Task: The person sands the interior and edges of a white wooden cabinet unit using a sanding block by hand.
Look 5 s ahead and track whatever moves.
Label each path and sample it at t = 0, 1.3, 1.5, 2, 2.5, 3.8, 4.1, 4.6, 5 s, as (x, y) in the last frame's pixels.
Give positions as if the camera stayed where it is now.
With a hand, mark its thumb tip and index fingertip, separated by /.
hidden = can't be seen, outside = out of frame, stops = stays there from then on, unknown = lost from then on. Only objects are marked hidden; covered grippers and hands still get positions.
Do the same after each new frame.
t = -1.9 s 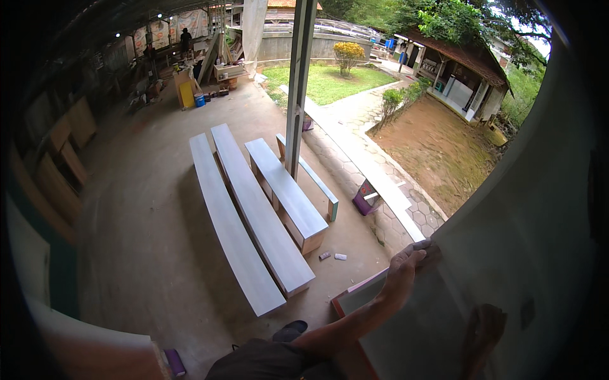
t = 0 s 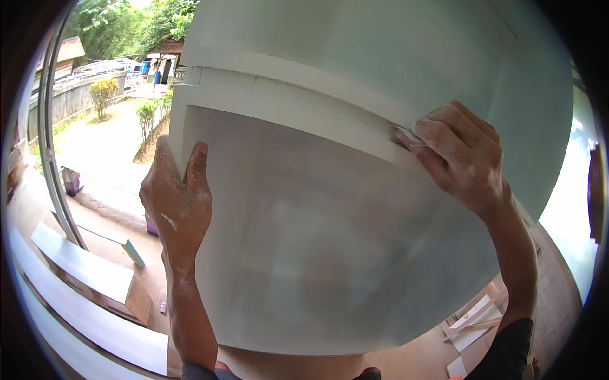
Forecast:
light gray sandpaper block: (407, 135) (308, 73) (239, 56) (250, 48) (264, 52) (321, 76) (450, 152) (441, 139) (443, 150)
left hand: (200, 144)/(187, 142) (218, 143)/(202, 141) (217, 143)/(204, 143) (223, 135)/(208, 135) (228, 141)/(211, 135) (211, 138)/(198, 140) (206, 143)/(194, 143) (203, 131)/(186, 136) (192, 132)/(175, 130)
right hand: (407, 134)/(422, 133) (300, 81)/(305, 61) (222, 58)/(244, 40) (242, 59)/(241, 35) (239, 58)/(242, 32) (315, 90)/(320, 63) (435, 147)/(454, 148) (428, 141)/(447, 131) (439, 151)/(453, 144)

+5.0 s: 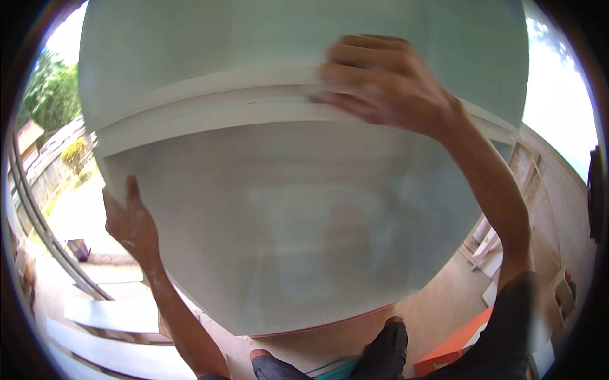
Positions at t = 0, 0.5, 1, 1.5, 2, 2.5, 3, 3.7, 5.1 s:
light gray sandpaper block: (325, 92) (453, 114) (296, 72) (451, 108) (474, 121) (440, 110) (301, 78) (490, 125) (352, 333)
left hand: (129, 176)/(120, 179) (120, 179)/(113, 180) (121, 179)/(112, 181) (117, 178)/(109, 179) (120, 175)/(112, 180) (120, 175)/(115, 180) (121, 177)/(115, 179) (114, 176)/(103, 179) (438, 99)/(452, 86)
right hand: (324, 95)/(331, 81) (449, 112)/(457, 109) (311, 92)/(310, 89) (453, 109)/(457, 109) (473, 121)/(484, 121) (442, 112)/(447, 109) (324, 86)/(320, 88) (489, 123)/(492, 118) (350, 326)/(349, 329)

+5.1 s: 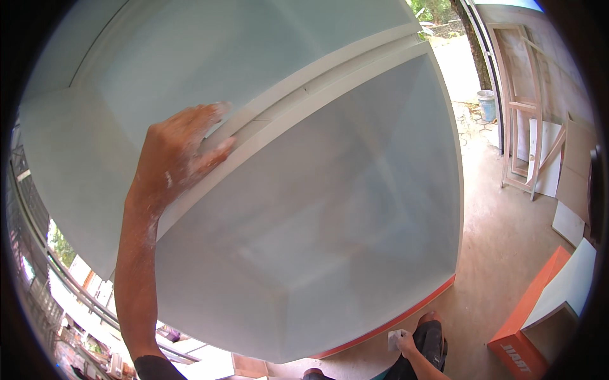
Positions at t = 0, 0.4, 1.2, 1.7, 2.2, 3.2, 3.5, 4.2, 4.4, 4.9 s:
light gray sandpaper block: (395, 340) (397, 333) (447, 61) (444, 67) (439, 72) (442, 80) (426, 95) (232, 200) (229, 202) (196, 219)
left hand: (225, 139)/(223, 111) (235, 133)/(227, 110) (146, 209)/(163, 202) (157, 215)/(167, 205) (163, 218)/(168, 205) (170, 218)/(170, 204) (167, 219)/(169, 206) (167, 215)/(169, 203) (166, 216)/(169, 204) (154, 240)/(174, 247)
right hand: (391, 334)/(391, 337) (396, 325)/(396, 325) (442, 51)/(442, 60) (438, 50)/(439, 59) (441, 61)/(439, 65) (441, 63)/(444, 70) (419, 75)/(424, 77) (229, 179)/(239, 177) (233, 172)/(243, 176) (200, 201)/(209, 206)

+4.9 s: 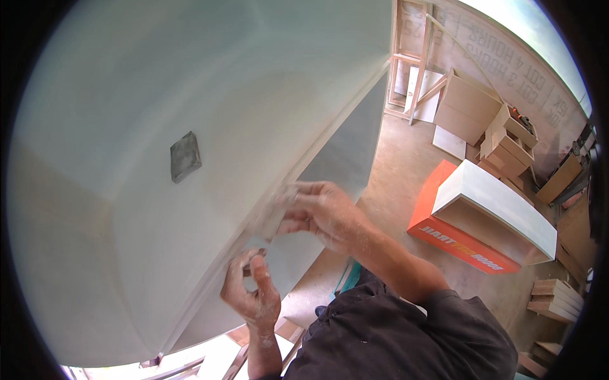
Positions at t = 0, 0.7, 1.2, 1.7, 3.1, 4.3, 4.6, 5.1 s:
light gray sandpaper block: (270, 215) (297, 182) (373, 86) (384, 69) (387, 68) (389, 64) stops
left hand: (255, 257)/(257, 252) (252, 249)/(261, 249) (325, 112)/(296, 119) (310, 99)/(285, 114) (337, 102)/(298, 112) (311, 136)/(309, 108) (311, 135)/(313, 106) (317, 128)/(315, 105)
right hand: (279, 197)/(269, 199) (301, 160)/(289, 174) (377, 73)/(366, 83) (383, 65)/(375, 73) (388, 66)/(378, 69) (390, 60)/(379, 67) stops

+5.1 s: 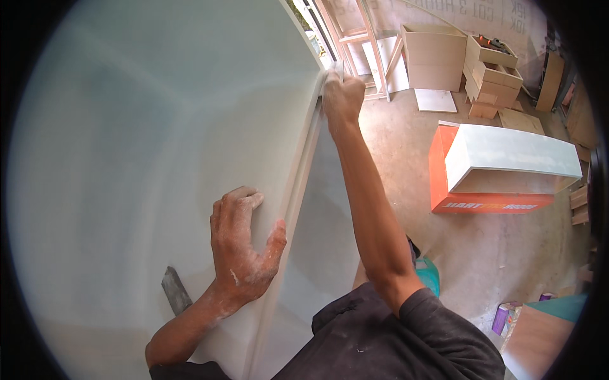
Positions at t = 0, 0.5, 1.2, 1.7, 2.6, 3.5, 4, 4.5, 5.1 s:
light gray sandpaper block: (333, 74) (334, 73) (327, 92) (327, 86) (329, 81) (327, 87) (329, 73) (283, 247) (360, 217)
left hand: (277, 225)/(262, 199) (279, 223)/(263, 199) (277, 221)/(263, 200) (276, 218)/(262, 201) (275, 217)/(263, 201) (274, 215)/(261, 199) (273, 215)/(260, 198) (261, 208)/(255, 195) (276, 191)/(290, 137)
right hand: (333, 71)/(322, 85) (332, 72)/(321, 87) (324, 88)/(313, 100) (325, 83)/(316, 94) (326, 74)/(319, 86) (324, 89)/(314, 103) (327, 72)/(317, 85) (276, 249)/(275, 255) (357, 216)/(350, 214)

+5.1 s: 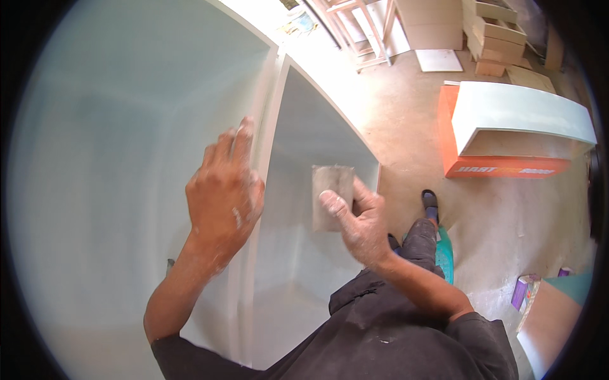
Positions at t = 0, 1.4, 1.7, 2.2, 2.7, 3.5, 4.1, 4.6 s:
light gray sandpaper block: (332, 195) (384, 87) (377, 85) (381, 99) (364, 95) (301, 75) (307, 69) (326, 23)
left hand: (245, 178)/(245, 123) (315, 101)/(284, 66) (338, 105)/(320, 68) (298, 163)/(260, 139) (298, 162)/(256, 155) (300, 190)/(270, 184) (273, 284)/(255, 282) (253, 320)/(258, 295)
right hand: (326, 194)/(322, 192) (382, 83)/(373, 85) (373, 80)/(366, 83) (378, 94)/(373, 99) (364, 92)/(358, 94) (308, 82)/(289, 80) (313, 68)/(297, 73) (324, 24)/(320, 23)

